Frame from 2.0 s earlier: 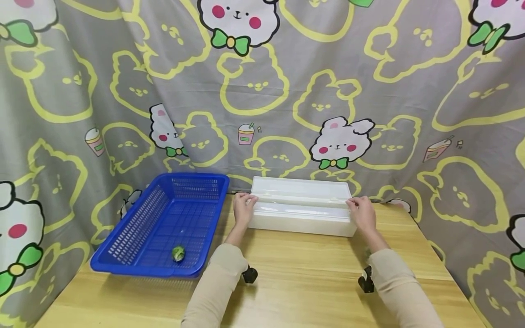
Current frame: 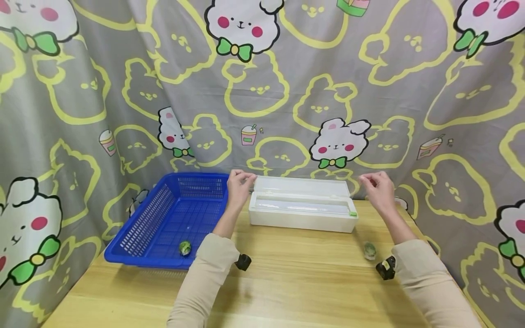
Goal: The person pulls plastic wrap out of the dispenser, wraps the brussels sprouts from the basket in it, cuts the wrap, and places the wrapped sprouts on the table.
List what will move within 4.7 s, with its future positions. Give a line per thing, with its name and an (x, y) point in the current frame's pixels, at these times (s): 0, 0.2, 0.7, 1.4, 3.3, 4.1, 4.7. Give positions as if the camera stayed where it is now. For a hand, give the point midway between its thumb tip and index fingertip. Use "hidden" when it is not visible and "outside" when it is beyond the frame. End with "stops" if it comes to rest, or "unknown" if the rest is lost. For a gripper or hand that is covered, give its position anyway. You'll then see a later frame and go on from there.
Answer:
sheet of clear plastic wrap: (307, 190) (307, 189) (307, 188) (308, 185) (306, 250) (302, 273) (300, 273)
left hand: (254, 177) (254, 175) (252, 170) (249, 167) (239, 276) (253, 299) (245, 301)
right hand: (363, 178) (365, 176) (369, 173) (378, 170) (385, 294) outside (354, 311)

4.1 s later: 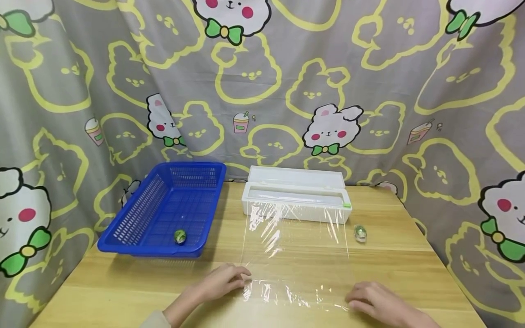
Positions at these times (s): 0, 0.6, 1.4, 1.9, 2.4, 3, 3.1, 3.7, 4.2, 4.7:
brussels sprout: (180, 237) (180, 237) (180, 237) (180, 237) (180, 237) (177, 236) (177, 236) (205, 212) (242, 228) (282, 262)
left hand: (248, 284) (241, 287) (230, 263) (192, 222) (187, 233) (177, 241) (178, 238) (209, 214) (249, 233) (287, 269)
right hand: (348, 307) (346, 292) stops

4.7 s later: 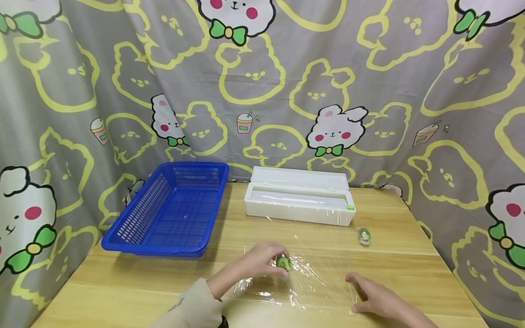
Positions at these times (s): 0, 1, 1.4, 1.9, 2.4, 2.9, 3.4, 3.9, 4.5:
brussels sprout: (284, 263) (296, 277) stops
sheet of clear plastic wrap: (299, 261) (299, 261) (299, 261) (299, 261) (296, 261) (296, 255) stops
left hand: (289, 270) (300, 287) (291, 281) (247, 297) (239, 296) (242, 271) (247, 262) (247, 265) (249, 271)
right hand: (351, 298) (350, 299) (351, 298) (351, 313) (350, 311) (351, 289) (349, 281) stops

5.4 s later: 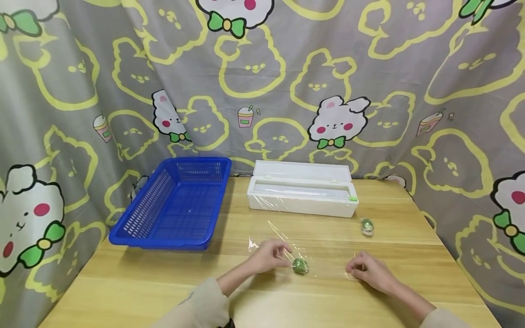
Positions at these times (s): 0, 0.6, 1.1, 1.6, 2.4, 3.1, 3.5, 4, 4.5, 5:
brussels sprout: (300, 266) (301, 265) (299, 261) (300, 258) (301, 251) (301, 246) (301, 242) (300, 238) (300, 233) (300, 227)
sheet of clear plastic wrap: (302, 247) (301, 245) (300, 242) (301, 239) (302, 235) (301, 231) (301, 228) (301, 225) (301, 220) (301, 219)
left hand: (291, 264) (302, 267) (300, 263) (302, 258) (299, 251) (299, 247) (299, 244) (300, 240) (300, 234) (301, 231)
right hand: (350, 276) (339, 271) (302, 266) (304, 261) (304, 254) (305, 244) (303, 246) (304, 238) (305, 235) (304, 231)

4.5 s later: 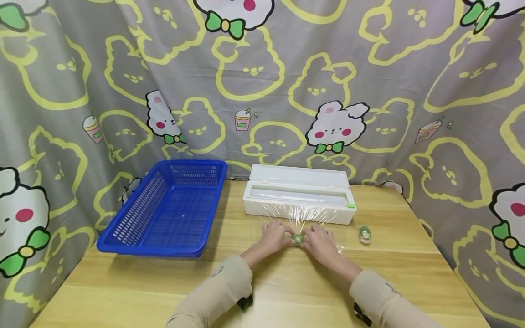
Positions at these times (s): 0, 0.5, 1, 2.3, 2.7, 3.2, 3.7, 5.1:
brussels sprout: (297, 240) (296, 233) (296, 228) stops
left hand: (297, 241) (298, 238) (297, 230) (295, 229) (295, 230) (311, 217) (343, 204) (346, 208)
right hand: (302, 242) (302, 237) (302, 234) (328, 211) (348, 202) (348, 205) stops

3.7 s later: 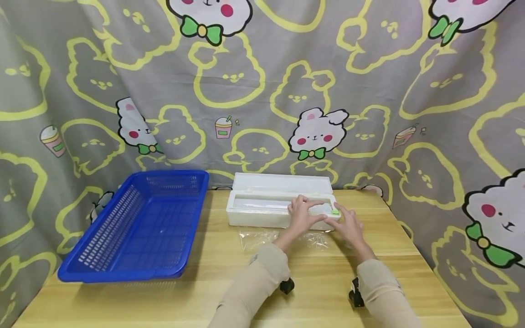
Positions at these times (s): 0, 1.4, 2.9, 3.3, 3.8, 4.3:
sheet of clear plastic wrap: (299, 240) (299, 240) (299, 240) (283, 245) (286, 243) (289, 251)
green slide cutter: (336, 212) (331, 212) (234, 209) stops
left hand: (327, 210) (330, 214) (234, 210) (240, 210) (242, 214) (247, 227)
right hand: (332, 212) (332, 213) (335, 209) (332, 209) (332, 217) (334, 222)

